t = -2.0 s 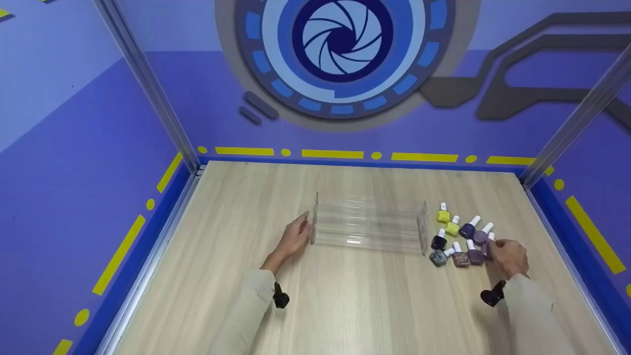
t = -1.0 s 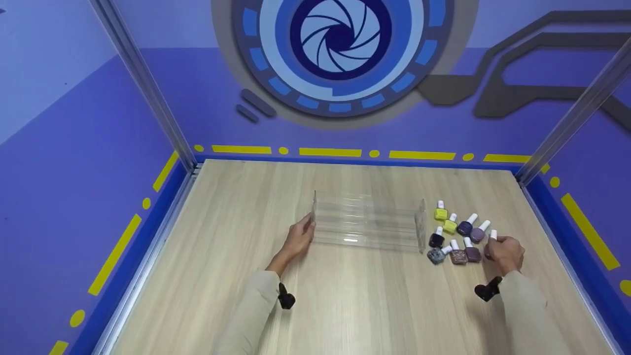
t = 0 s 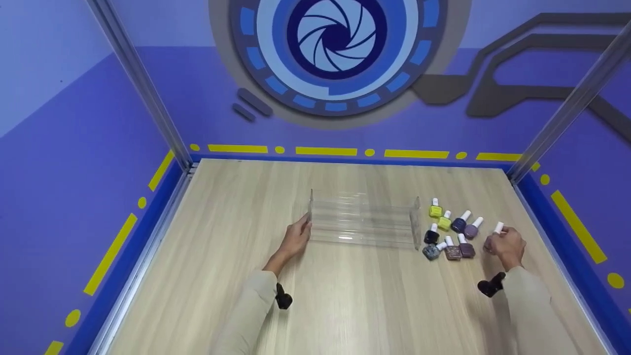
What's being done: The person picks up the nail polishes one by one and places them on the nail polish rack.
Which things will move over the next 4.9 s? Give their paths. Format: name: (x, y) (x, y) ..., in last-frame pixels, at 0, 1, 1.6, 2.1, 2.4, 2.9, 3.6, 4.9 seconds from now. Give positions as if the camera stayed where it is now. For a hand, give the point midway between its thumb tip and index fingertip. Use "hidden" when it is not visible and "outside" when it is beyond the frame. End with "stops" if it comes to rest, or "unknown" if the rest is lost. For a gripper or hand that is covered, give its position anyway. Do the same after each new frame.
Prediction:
mauve nail polish bottle: (493, 238) (476, 212) (457, 197) (437, 191) (422, 190) (401, 193) (376, 194) (338, 195)
right hand: (500, 237) (486, 208) (465, 194) (444, 188) (428, 188) (406, 190) (380, 193) (342, 193)

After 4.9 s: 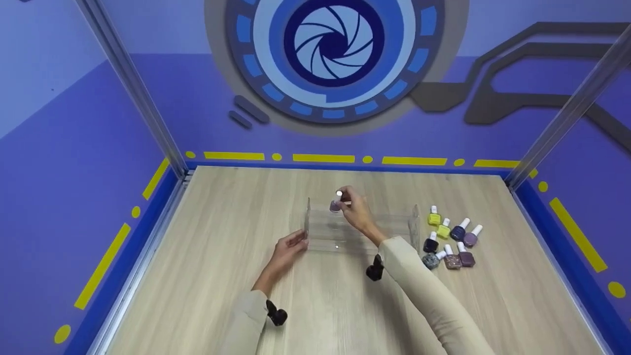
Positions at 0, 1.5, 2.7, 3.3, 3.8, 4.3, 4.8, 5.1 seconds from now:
right hand: (340, 202) (353, 200) (472, 202) (496, 231) (487, 240) (481, 240) stops

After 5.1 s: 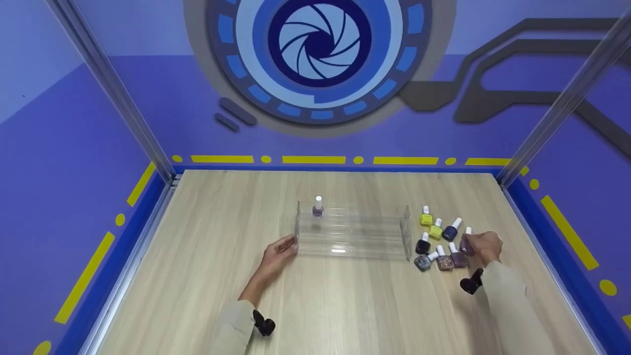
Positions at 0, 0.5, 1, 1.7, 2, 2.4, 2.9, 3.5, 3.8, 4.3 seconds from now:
mauve nail polish bottle: (466, 244) (470, 242) (476, 239) (469, 223) (462, 217) (449, 212) (434, 208) (411, 208) (398, 208) (380, 208)
right hand: (471, 243) (475, 239) (483, 234) (475, 219) (467, 214) (455, 208) (439, 204) (417, 205) (403, 206) (384, 207)

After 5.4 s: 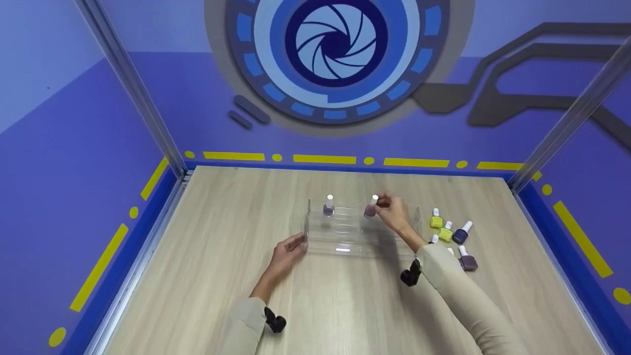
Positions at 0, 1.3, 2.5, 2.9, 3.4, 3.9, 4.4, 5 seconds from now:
dark navy nail polish bottle: (461, 234) (461, 234) (461, 234) (460, 232) (466, 233) (472, 235) (482, 232) (471, 220)
right hand: (377, 207) (417, 200) (478, 232) (471, 231) (469, 237) (480, 231) (491, 227) (477, 215)

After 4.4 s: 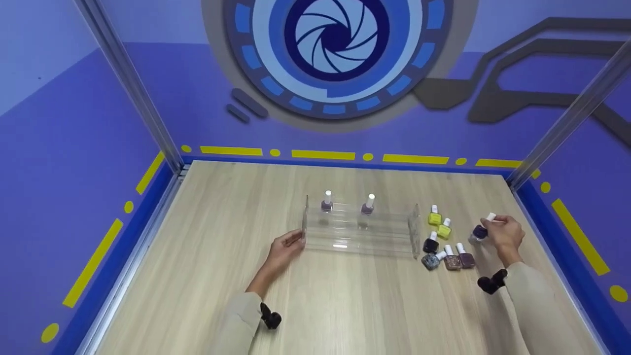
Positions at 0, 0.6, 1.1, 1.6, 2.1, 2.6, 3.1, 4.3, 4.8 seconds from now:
dark navy nail polish bottle: (481, 230) (469, 217) (451, 210) (434, 211) (423, 208) (413, 205) (410, 206) stops
right hand: (489, 224) (476, 212) (456, 205) (441, 205) (430, 204) (420, 202) (414, 203) (429, 207) (450, 215)

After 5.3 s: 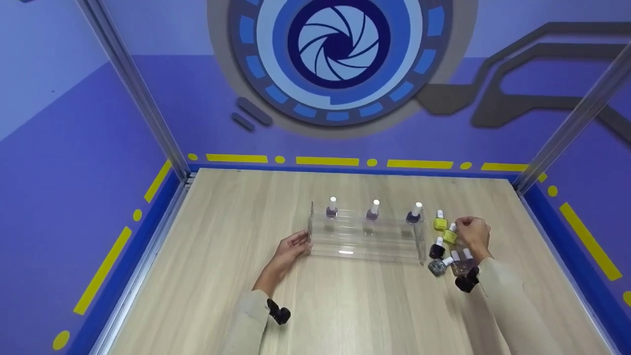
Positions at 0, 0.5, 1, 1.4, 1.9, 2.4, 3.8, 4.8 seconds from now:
yellow nail polish bottle: (450, 235) (449, 234) (450, 237) (456, 237) (461, 236) (479, 224) (439, 218) (379, 230)
right hand: (460, 226) (456, 232) (456, 234) (460, 232) (469, 230) (484, 219) (444, 213) (384, 225)

